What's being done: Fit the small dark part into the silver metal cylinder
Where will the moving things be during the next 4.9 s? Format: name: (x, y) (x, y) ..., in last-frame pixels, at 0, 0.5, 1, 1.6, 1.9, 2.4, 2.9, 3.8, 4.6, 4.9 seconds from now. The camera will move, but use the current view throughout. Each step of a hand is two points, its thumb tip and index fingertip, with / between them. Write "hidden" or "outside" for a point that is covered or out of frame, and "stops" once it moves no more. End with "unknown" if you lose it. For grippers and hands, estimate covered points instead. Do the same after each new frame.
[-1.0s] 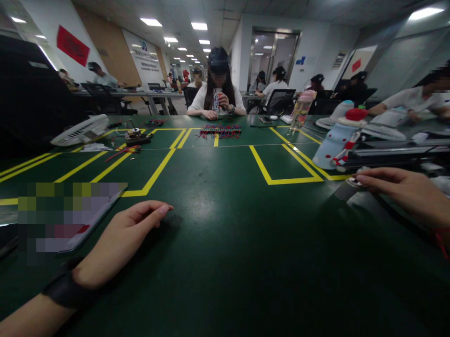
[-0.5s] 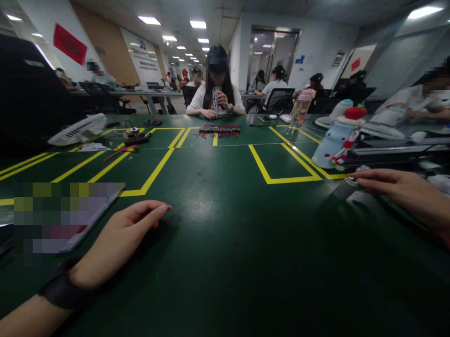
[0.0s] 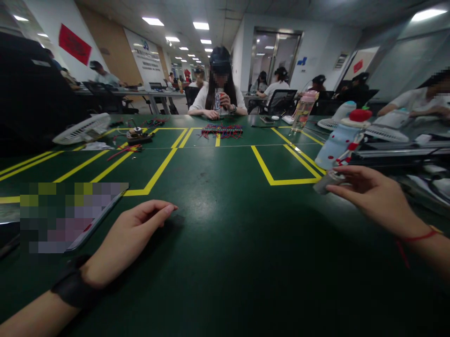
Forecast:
silver metal cylinder: (327, 183) (237, 220) (243, 218) (274, 197) (344, 187) stops
small dark ring-shaped part: (305, 194) (237, 213) (239, 202) (230, 227) (230, 227) (294, 195) (349, 166) hidden hidden hidden
left hand: (174, 208)/(174, 209) (184, 209)/(186, 207) (238, 205)/(239, 205) (207, 214)/(210, 205) (153, 203)/(160, 204) (157, 205)/(166, 206) (157, 204)/(166, 207) stops
right hand: (327, 192)/(330, 173) (240, 239)/(235, 199) (244, 235)/(237, 207) (274, 210)/(272, 190) (336, 191)/(344, 178) (225, 236)/(226, 226) (359, 169)/(355, 165) (350, 178)/(353, 174) (350, 177)/(351, 177) (353, 181)/(354, 178)

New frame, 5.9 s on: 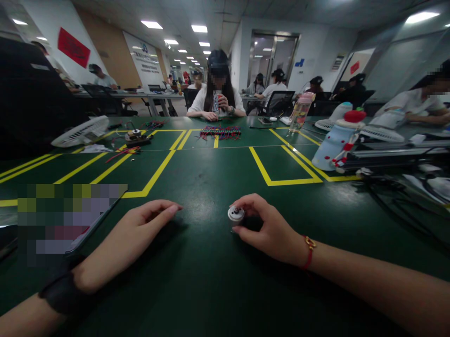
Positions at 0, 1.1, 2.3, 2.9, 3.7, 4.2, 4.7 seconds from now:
silver metal cylinder: (236, 218) (314, 189) (341, 187) (341, 187) (341, 187) (341, 186) (240, 216)
small dark ring-shaped part: (236, 211) (231, 227) hidden hidden hidden hidden hidden
left hand: (181, 209)/(184, 209) (178, 208)/(182, 206) (175, 213)/(177, 213) (175, 214)/(177, 214) (174, 215)/(177, 216) stops
right hand: (237, 233)/(235, 208) (309, 194)/(312, 180) (354, 179)/(353, 178) (348, 178)/(349, 177) (349, 180)/(352, 180) (338, 190)/(349, 179) (246, 229)/(243, 210)

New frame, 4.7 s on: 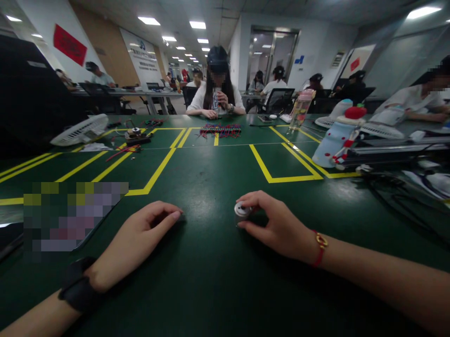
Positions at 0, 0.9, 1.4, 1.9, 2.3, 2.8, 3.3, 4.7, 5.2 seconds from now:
silver metal cylinder: (242, 213) (241, 214) (241, 214) (297, 182) (348, 183) (344, 183) (344, 183) (248, 207) (238, 214)
small dark ring-shaped part: hidden (231, 208) (234, 224) (232, 224) (232, 224) (260, 199) (351, 173) hidden (238, 206)
left hand: (181, 214)/(182, 214) (230, 206)/(233, 208) (229, 221)/(232, 225) (196, 208)/(201, 206) (171, 208)/(175, 210) (176, 210)/(178, 213) (178, 211)/(179, 214) (180, 213)/(179, 216) (231, 206)/(236, 203)
right hand: (247, 225)/(244, 207) (241, 227)/(238, 198) (243, 226)/(236, 203) (294, 190)/(294, 174) (327, 187)/(337, 166) (267, 201)/(264, 199) (354, 173)/(354, 174) (259, 211)/(252, 194) (240, 229)/(240, 195)

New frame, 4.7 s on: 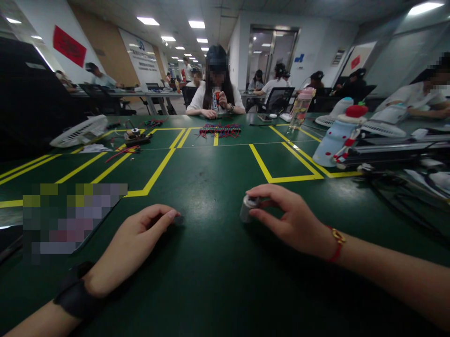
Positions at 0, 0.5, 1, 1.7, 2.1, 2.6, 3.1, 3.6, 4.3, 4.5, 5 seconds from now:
silver metal cylinder: (248, 208) (238, 215) (243, 214) (332, 180) (339, 183) stops
small dark ring-shaped part: hidden (238, 207) (233, 224) (233, 223) (233, 223) (254, 201) (344, 173) hidden hidden hidden hidden
left hand: (179, 214)/(179, 217) (230, 207)/(235, 204) (232, 219)/(232, 221) (183, 207)/(185, 211) (183, 207)/(183, 211) (184, 207)/(184, 213) (185, 209)/(185, 214) stops
right hand: (259, 212)/(253, 195) (240, 230)/(240, 196) (245, 225)/(240, 203) (325, 182)/(331, 171) (316, 187)/(327, 166) (261, 205)/(259, 203) (348, 172)/(348, 174) (347, 175)/(349, 173) (349, 175)/(349, 173) (347, 175)/(350, 176) (344, 177)/(348, 175)

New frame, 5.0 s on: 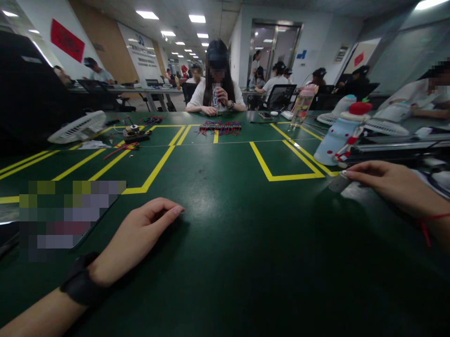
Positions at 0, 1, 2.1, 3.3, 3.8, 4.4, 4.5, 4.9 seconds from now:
silver metal cylinder: (340, 182) (239, 212) (243, 213) (338, 180) stops
small dark ring-shaped part: hidden (240, 204) (236, 225) (251, 203) (343, 169) hidden hidden hidden
left hand: (182, 209)/(183, 213) (214, 205)/(217, 201) (236, 222)/(233, 220) (180, 209)/(181, 212) (181, 209)/(182, 213) stops
right hand: (346, 176)/(350, 173) (244, 229)/(243, 195) (243, 229)/(237, 200) (258, 203)/(256, 203) (346, 171)/(347, 171) (345, 170)/(350, 170) (345, 171)/(346, 170) (344, 182)/(346, 170)

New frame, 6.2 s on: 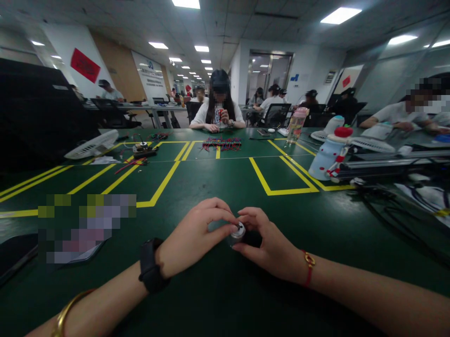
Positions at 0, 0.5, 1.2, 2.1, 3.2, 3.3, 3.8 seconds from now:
silver metal cylinder: (236, 235) (244, 231) (329, 189) (326, 191) (326, 191) (325, 191) (313, 190)
small dark ring-shaped part: (238, 227) (235, 238) (232, 237) (332, 180) hidden hidden hidden
left hand: (236, 225)/(242, 229) (233, 236)/(234, 238) (180, 207)/(183, 208) (183, 212)/(186, 211) stops
right hand: (238, 251)/(239, 215) (246, 246)/(240, 219) (316, 191)/(327, 176) (333, 183)/(336, 182) (328, 183)/(332, 183) (325, 188)/(332, 183) (309, 193)/(318, 183)

